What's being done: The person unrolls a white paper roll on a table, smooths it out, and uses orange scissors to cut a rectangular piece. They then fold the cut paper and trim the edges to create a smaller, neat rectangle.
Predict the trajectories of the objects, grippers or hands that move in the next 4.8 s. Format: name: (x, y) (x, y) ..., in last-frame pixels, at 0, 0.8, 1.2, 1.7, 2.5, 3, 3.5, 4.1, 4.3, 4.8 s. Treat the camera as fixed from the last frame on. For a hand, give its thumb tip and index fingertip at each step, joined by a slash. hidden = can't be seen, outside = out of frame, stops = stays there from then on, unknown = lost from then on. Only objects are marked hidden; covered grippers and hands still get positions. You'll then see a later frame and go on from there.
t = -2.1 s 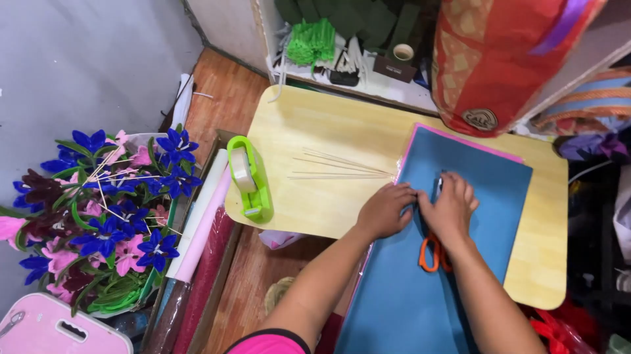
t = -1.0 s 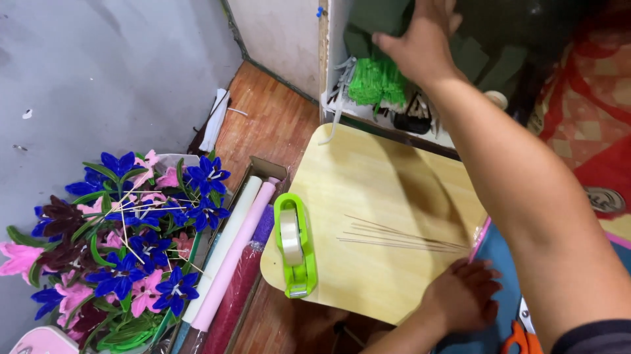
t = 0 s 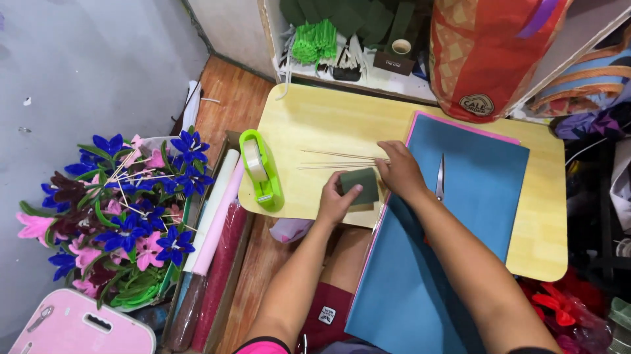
dark green foam block: (359, 186) (360, 195) (357, 192) (356, 194) (356, 196) (356, 194) (355, 195) (356, 195) (354, 192) (372, 183)
bunch of wooden skewers: (345, 160) (336, 163) (337, 158) (338, 154) (355, 143) (372, 125) (432, 130) (411, 144) (412, 136) (422, 163)
left hand: (363, 187)/(352, 173) (363, 194)/(354, 182) (361, 191)/(352, 179) (357, 190)/(352, 179) (349, 185)/(350, 178) (348, 185)/(350, 178) (345, 184)/(347, 179) (348, 186)/(350, 179) (347, 185)/(348, 177) (369, 191)/(358, 171)
right hand: (376, 161)/(378, 143) (360, 172)/(363, 166) (358, 169)/(363, 163) (361, 172)/(367, 171) (366, 169)/(373, 170) (374, 156)/(384, 154) (414, 130)/(398, 152) (389, 139)/(381, 163) (391, 136)/(381, 160) (420, 171)/(411, 182)

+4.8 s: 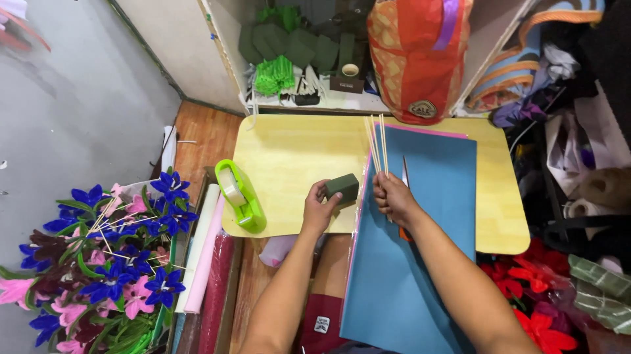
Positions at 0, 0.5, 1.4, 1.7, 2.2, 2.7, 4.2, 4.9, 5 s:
dark green foam block: (342, 189) (370, 204) (347, 198) stops
bunch of wooden skewers: (380, 162) (393, 188) (385, 185) (387, 182) (393, 173) (392, 181) (405, 180) (416, 179) (418, 175)
left hand: (340, 196)/(329, 181) (377, 207)/(363, 192) (358, 205)/(344, 189) (359, 205)/(346, 189) (361, 209)/(347, 191) stops
right hand: (381, 170)/(374, 181) (395, 204)/(391, 207) (393, 200)/(395, 192) (393, 197)/(396, 190) (381, 199)/(381, 188) (391, 186)/(383, 182) (394, 184)/(429, 178) (417, 194)/(428, 186) (416, 194)/(430, 184)

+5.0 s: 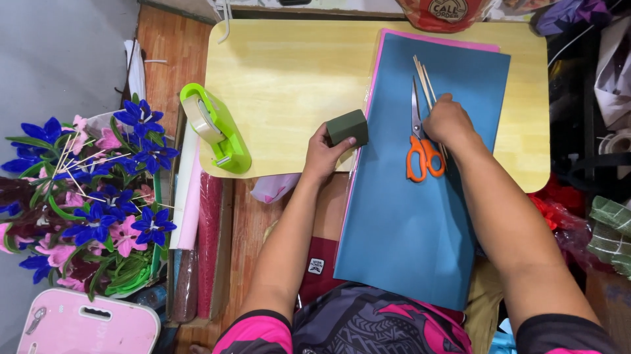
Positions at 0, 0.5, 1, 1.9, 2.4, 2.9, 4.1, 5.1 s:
dark green foam block: (347, 130) (346, 129) (345, 127) (266, 110) stops
bunch of wooden skewers: (430, 100) (436, 101) (443, 88) (290, 116) stops
white paper roll: (182, 185) (182, 185) (182, 185) (182, 185) (182, 185) (182, 185) (157, 175) (290, 123)
left hand: (357, 141)/(345, 124) (355, 140)/(343, 125) (355, 136)/(343, 121) (293, 127)/(286, 117) (294, 137)/(290, 121) (207, 195)/(203, 190) (171, 218)/(158, 222) (294, 250)/(264, 238)
right hand: (425, 124)/(442, 111) (441, 111)/(446, 115) (433, 100)/(451, 97) (302, 126)/(307, 112) (295, 129)/(297, 130) (232, 208)/(233, 203) (225, 220)/(228, 217) (290, 137)/(283, 129)

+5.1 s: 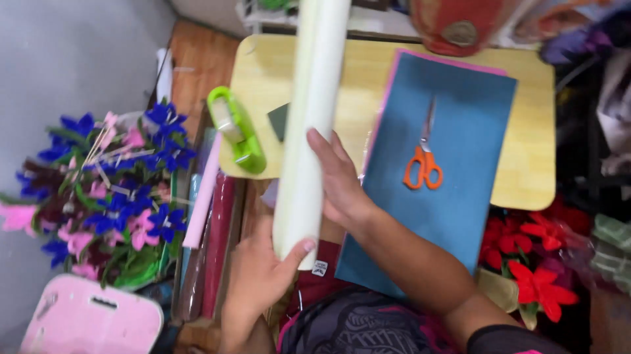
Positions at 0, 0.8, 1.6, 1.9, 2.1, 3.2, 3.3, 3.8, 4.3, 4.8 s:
white paper roll: (313, 123) (404, 153) (419, 151) (411, 157) (406, 158) (322, 151) (324, 151) (334, 155) (344, 148) (377, 153)
left hand: (308, 240)/(279, 229) (414, 168)/(412, 158) (434, 217)/(420, 167) (389, 148)/(385, 146) (392, 144)/(389, 144) (242, 95)/(240, 103) (242, 102)/(236, 102) (249, 126)/(241, 127) (253, 127)/(245, 126) (340, 128)/(336, 124)
right hand: (312, 134)/(305, 129) (416, 191)/(419, 176) (416, 151)/(428, 135) (427, 153)/(418, 145) (428, 156)/(416, 150) (401, 155)/(388, 149) (416, 142)/(402, 136) (409, 149)/(407, 137) (422, 147)/(435, 134) (418, 157)/(445, 136)

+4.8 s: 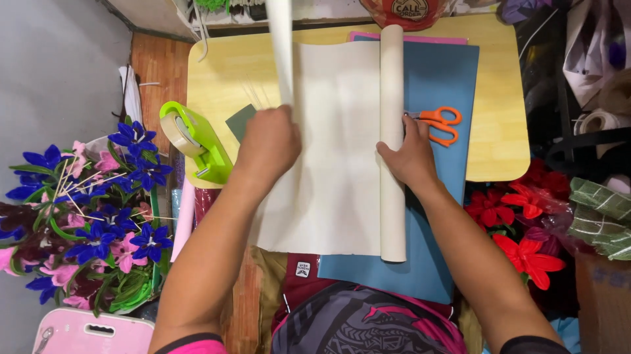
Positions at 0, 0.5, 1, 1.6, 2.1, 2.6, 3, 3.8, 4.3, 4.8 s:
white paper roll: (340, 148) (331, 146) (349, 144) (355, 146) (329, 146) (358, 145) (367, 144) stops
left hand: (291, 130)/(288, 125) (241, 129)/(233, 116) (277, 130)/(275, 109) (279, 229)/(260, 215) (223, 222)/(218, 212) (353, 218)/(353, 204) (396, 219)/(379, 201) (377, 180)/(369, 154) stops
right hand: (380, 146)/(406, 119) (407, 138)/(418, 121) (419, 135)/(434, 119) (318, 111)/(320, 106) (263, 211)/(265, 192) (352, 134)/(352, 122) (369, 151)/(390, 133) (375, 149)/(392, 121) (359, 135)/(368, 116) (363, 134)/(371, 116)

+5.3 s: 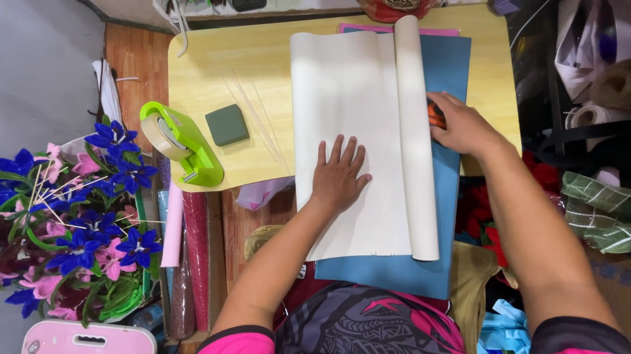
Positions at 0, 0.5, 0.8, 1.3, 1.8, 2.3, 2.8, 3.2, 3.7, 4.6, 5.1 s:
orange-handled scissors: (435, 114) (455, 118) (472, 85) (316, 101) (313, 108) (313, 108) (313, 108) (313, 108) (308, 109) (416, 279) (440, 334)
left hand: (371, 174)/(362, 151) (370, 175)/(361, 146) (370, 175)/(361, 146) (366, 174)/(359, 154) (369, 175)/(359, 153) (368, 174)/(361, 152) (338, 188)/(330, 161) (377, 186)/(370, 158) (378, 187)/(374, 161) (379, 187)/(369, 158) (377, 185)/(371, 155)
right hand: (433, 132)/(426, 97) (458, 143)/(473, 121) (457, 119)/(483, 101) (325, 117)/(340, 98) (343, 104)/(364, 89) (353, 139)/(367, 115) (352, 139)/(367, 115) (367, 133)/(369, 112) (320, 135)/(327, 109) (435, 317)/(418, 278) outside

